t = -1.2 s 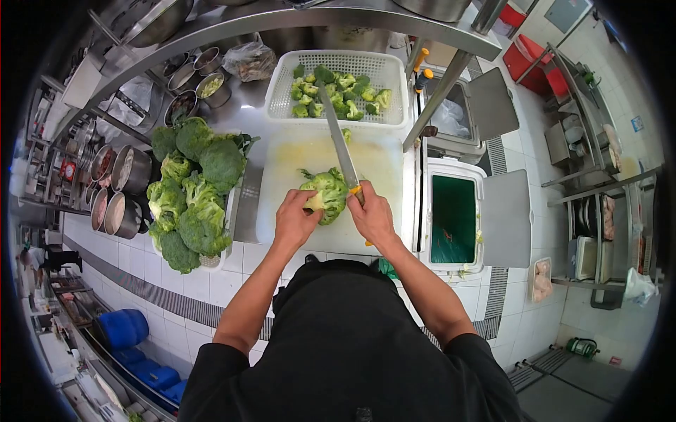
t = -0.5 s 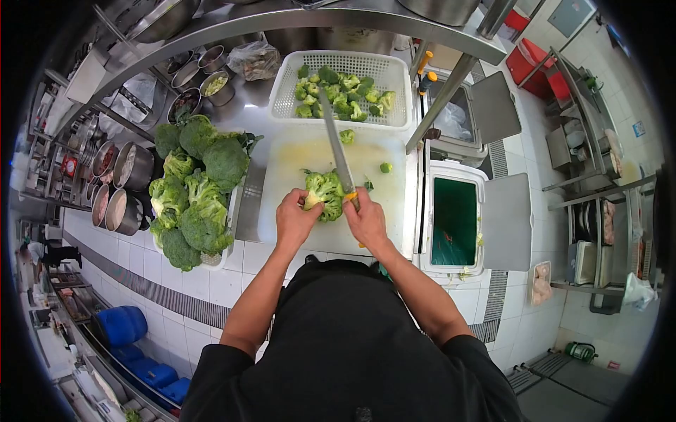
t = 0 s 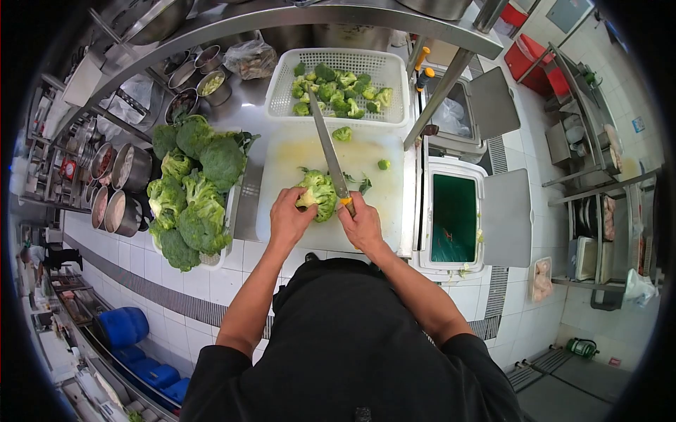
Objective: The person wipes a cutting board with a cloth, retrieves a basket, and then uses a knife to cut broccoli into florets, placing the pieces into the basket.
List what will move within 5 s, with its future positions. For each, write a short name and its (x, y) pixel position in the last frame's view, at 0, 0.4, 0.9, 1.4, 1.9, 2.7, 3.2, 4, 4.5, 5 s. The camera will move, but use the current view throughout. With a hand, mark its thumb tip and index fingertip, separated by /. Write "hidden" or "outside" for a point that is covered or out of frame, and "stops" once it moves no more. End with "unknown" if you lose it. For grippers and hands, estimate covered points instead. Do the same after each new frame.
long knife with yellow handle: (333, 166) (322, 171) (312, 176) (325, 177) (320, 173) (317, 178) (330, 201) (343, 225) (356, 222) (462, 255)
broccoli head with stalk: (318, 196) (316, 195) (317, 202) (315, 195) (328, 211) (318, 194) (320, 210) (324, 221) (286, 219) (454, 219)
left hand: (313, 205)/(304, 191) (312, 205)/(303, 189) (310, 214)/(313, 194) (312, 206)/(296, 196) (311, 222)/(322, 204) (315, 205)/(305, 191) (315, 224)/(305, 208) (320, 226)/(310, 216) (288, 222)/(277, 217) (330, 203)/(327, 181)
right hand: (340, 207)/(346, 199) (335, 204)/(341, 196) (332, 206)/(339, 198) (335, 212)/(342, 205) (342, 201)/(349, 195) (333, 210)/(342, 201) (359, 240)/(366, 233) (377, 248)/(381, 244) (372, 258)/(380, 250) (452, 274)/(455, 276)

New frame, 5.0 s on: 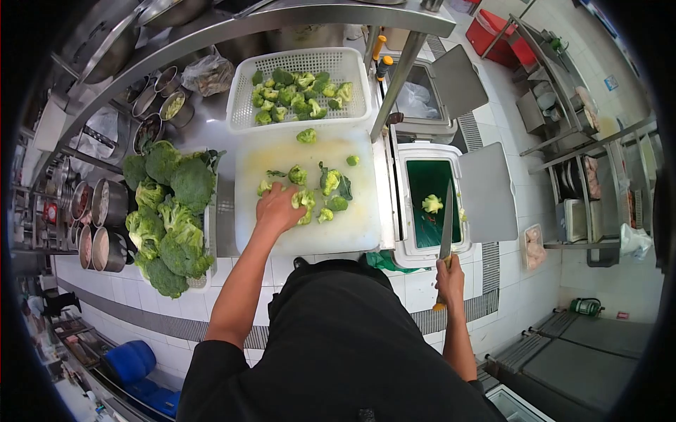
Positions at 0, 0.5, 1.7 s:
long knife with yellow handle: (446, 238) (399, 243) (374, 225)
pale broccoli floret: (330, 180) (330, 180) (340, 170)
dark green broccoli leaf: (344, 188) (369, 184) hidden
left hand: (303, 208)/(297, 186) (314, 163)/(318, 158) (333, 177)/(339, 165)
right hand: (438, 259)/(442, 260) (406, 266)/(408, 269) (389, 254)/(397, 250)

